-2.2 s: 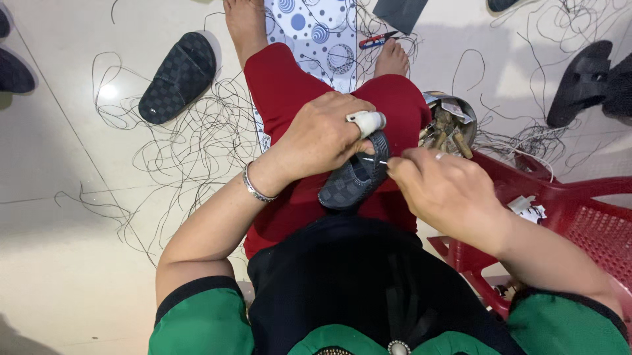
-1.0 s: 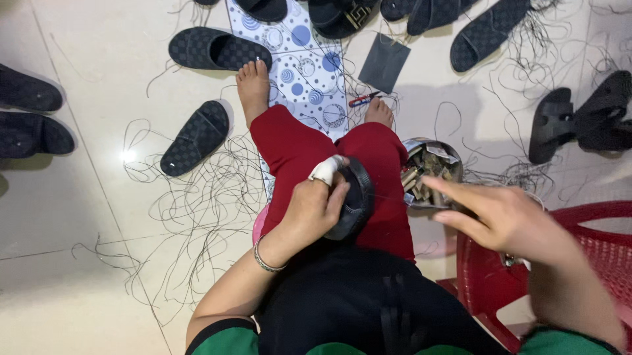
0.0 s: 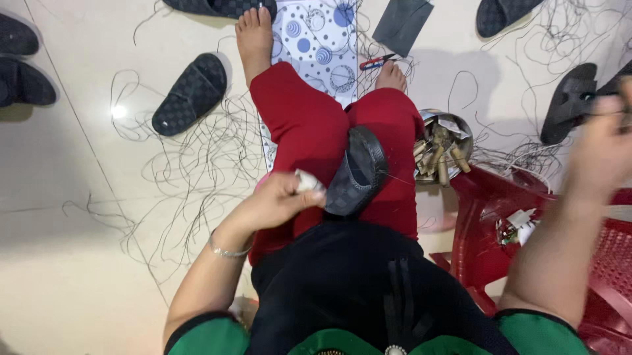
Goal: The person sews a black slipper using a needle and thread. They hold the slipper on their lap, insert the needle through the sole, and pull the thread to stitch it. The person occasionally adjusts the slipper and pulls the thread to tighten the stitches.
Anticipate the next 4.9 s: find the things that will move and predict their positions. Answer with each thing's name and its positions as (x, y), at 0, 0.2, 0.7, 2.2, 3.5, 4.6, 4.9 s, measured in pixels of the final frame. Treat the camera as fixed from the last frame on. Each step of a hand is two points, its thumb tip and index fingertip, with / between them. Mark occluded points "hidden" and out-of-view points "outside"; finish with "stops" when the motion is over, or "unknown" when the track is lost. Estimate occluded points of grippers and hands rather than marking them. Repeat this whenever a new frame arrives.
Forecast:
stitching awl needle: (404, 183) (400, 176) hidden (388, 159) (453, 170) (449, 200) (434, 192)
black sewing thread: (397, 163) (321, 133) (385, 164) hidden (403, 168) (409, 188) (392, 186)
left hand: (322, 197)/(323, 207) (263, 122)/(295, 119) (285, 108)/(290, 93) (364, 181)/(357, 174) (373, 165)/(370, 122) (350, 153)/(346, 128) (353, 152)/(352, 128)
right hand: (608, 101)/(623, 84) (386, 185)/(387, 153) (418, 137)/(416, 170) (388, 169)/(387, 151) (425, 172)/(409, 164) (460, 174)/(441, 187) (400, 179)/(396, 185)

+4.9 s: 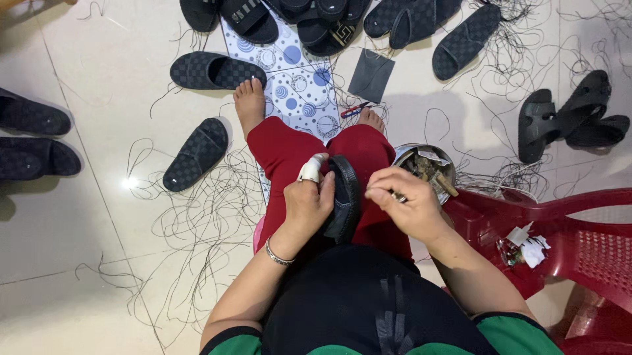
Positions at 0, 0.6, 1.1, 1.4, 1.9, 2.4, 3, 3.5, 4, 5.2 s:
black checkered slipper: (343, 200) (343, 199) (344, 200) (341, 197) (341, 197) (341, 197) (341, 197) (341, 197) (346, 193) (348, 184)
stitching awl needle: (398, 196) (392, 192) (396, 187) (395, 204) (396, 198) (396, 192) (408, 150) (384, 178) (364, 177) (381, 179)
black sewing thread: (363, 195) (361, 179) (366, 192) (360, 203) (375, 189) (301, 178) (306, 171) hidden hidden (288, 183)
left hand: (332, 175)/(328, 155) (333, 175)/(332, 160) (332, 177)/(332, 163) (316, 180)/(311, 163) (317, 210)/(316, 215) (213, 141)/(249, 134) (234, 174)/(270, 169) (320, 166)/(302, 146) (358, 190)/(347, 153) (343, 192)/(322, 153)
right hand: (369, 188)/(367, 195) (372, 187)/(369, 191) (374, 186)/(373, 195) (371, 208)/(356, 209) (532, 102)/(520, 98) (373, 194)/(362, 201) (395, 162)/(391, 120) (399, 189)/(364, 175) (369, 179)/(370, 171) (400, 184)/(371, 177)

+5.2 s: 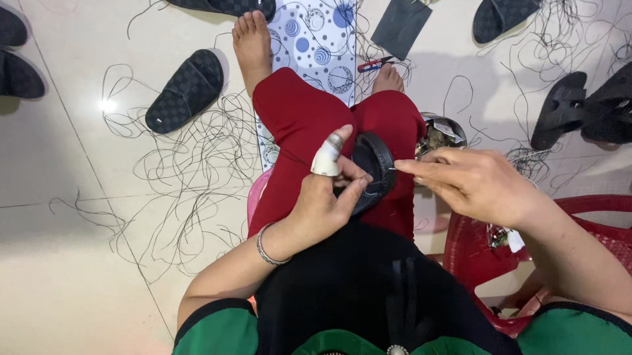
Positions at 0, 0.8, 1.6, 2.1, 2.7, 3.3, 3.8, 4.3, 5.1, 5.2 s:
black checkered slipper: (371, 173) (368, 171) (361, 177) (361, 177) (361, 177) (361, 177) (362, 197) (374, 216) (368, 182) (368, 182)
stitching awl needle: (410, 171) (390, 166) (440, 189) (483, 151) outside (551, 146) (433, 197) (426, 231) (459, 201) (444, 213)
black sewing thread: (301, 162) (300, 158) (379, 195) (404, 170) (408, 159) (316, 138) (313, 179) (310, 221) (285, 167) (289, 189)
left hand: (365, 182)/(348, 132) (360, 173)/(357, 163) (345, 154)/(339, 125) (352, 187)/(355, 171) (325, 194)/(296, 208) (209, 71)/(250, 85) (360, 190)/(359, 174) (221, 225)/(245, 242) (203, 165)/(187, 162) (242, 166)/(232, 157)
right hand: (428, 178)/(400, 167) (398, 175)/(393, 161) (414, 194)/(392, 189) (452, 136)/(452, 140) outside (421, 149)/(415, 188) (392, 189)/(395, 175) (409, 208)/(433, 188) (448, 197)/(455, 168) (436, 213)/(428, 191)

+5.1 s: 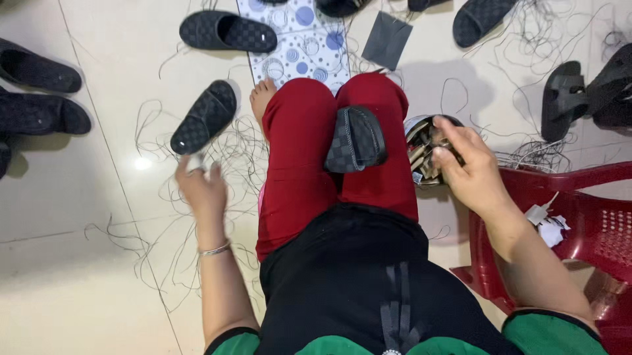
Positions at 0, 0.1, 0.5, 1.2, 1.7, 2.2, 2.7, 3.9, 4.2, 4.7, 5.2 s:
stitching awl needle: (446, 153) (432, 162) (406, 158) (384, 154) (388, 157) (445, 156) (505, 187) outside (411, 165) (434, 142) (462, 113)
black sewing thread: (291, 166) (292, 173) hidden hidden (368, 156) (398, 157) (406, 161) (404, 166) (387, 156) (304, 154) (295, 157)
left hand: (218, 164)/(205, 163) (249, 153)/(239, 143) (370, 151)/(377, 124) (370, 140)/(356, 129) (359, 162)/(360, 163) (356, 156)/(357, 142) (328, 141)/(329, 131) (325, 196)/(303, 204) (292, 150)/(322, 148) (236, 119)/(262, 125) (220, 153)/(230, 162)
right hand: (437, 152)/(434, 120) (425, 165)/(412, 143) (411, 170)/(394, 161) (390, 161)/(394, 154) (392, 163)/(390, 153) (460, 166)/(430, 152) (468, 189)/(467, 197) (615, 96)/(623, 89) (395, 168)/(395, 140) (415, 124)/(412, 150) (452, 121)/(446, 87)

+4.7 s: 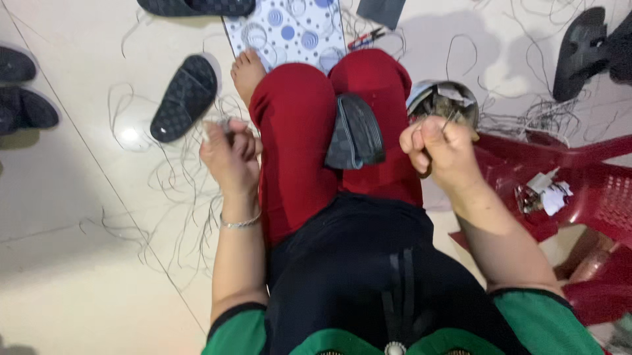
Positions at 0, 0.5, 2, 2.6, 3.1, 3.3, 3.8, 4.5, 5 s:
black checkered slipper: (355, 133) (355, 133) (367, 126) (369, 125) (367, 125) (366, 122) (363, 128) (355, 132) (358, 131)
stitching awl needle: (447, 141) (483, 112) (381, 147) (383, 148) (377, 146) (376, 141) (370, 147) (369, 155) (371, 148)
left hand: (213, 124)/(245, 127) (201, 161)/(214, 169) (383, 153)/(364, 100) (385, 157)/(367, 103) (383, 155)/(366, 103) (383, 154)/(368, 100) (376, 159)/(366, 106) (360, 171)/(346, 155) (369, 192)/(359, 194)
right hand: (425, 120)/(420, 148) (471, 120)/(465, 78) (408, 142)/(403, 143) (402, 145)/(408, 149) (404, 148)/(405, 152) (399, 148)/(401, 148) (397, 152)/(394, 153) (407, 157)/(392, 154) (404, 159)/(392, 153)

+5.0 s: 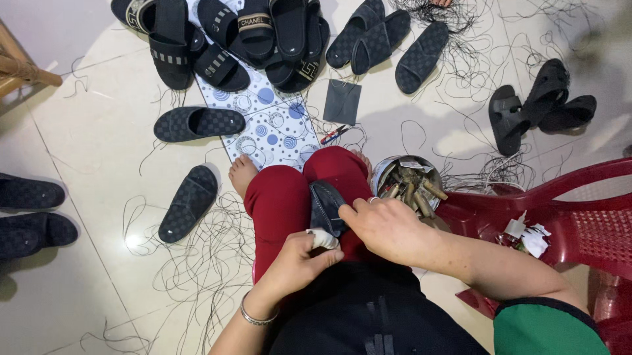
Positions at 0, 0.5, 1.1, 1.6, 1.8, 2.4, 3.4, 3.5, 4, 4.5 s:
stitching awl needle: (341, 219) (343, 221) (413, 216) (372, 236) (374, 232) (381, 219) (403, 178) (393, 191) (365, 214) (345, 212)
black sewing thread: hidden (335, 223) (364, 216) (333, 239) (335, 232) (350, 217) (258, 241) hidden hidden hidden
left hand: (342, 254)/(334, 257) (326, 234)/(327, 230) (326, 217)/(323, 195) (315, 229)/(309, 212) (328, 237)/(326, 225) (222, 218)/(249, 199) (186, 234)/(195, 243) (194, 237)/(194, 241) (347, 230)/(325, 193) (352, 225)/(331, 192)
right hand: (369, 224)/(357, 220) (351, 225)/(353, 218) (398, 230)/(389, 214) (356, 242)/(347, 245) (357, 219)/(353, 220) (356, 224)/(356, 224) (396, 184)/(386, 154) (391, 200)/(373, 177) (379, 222)/(351, 211) (361, 211)/(361, 209)

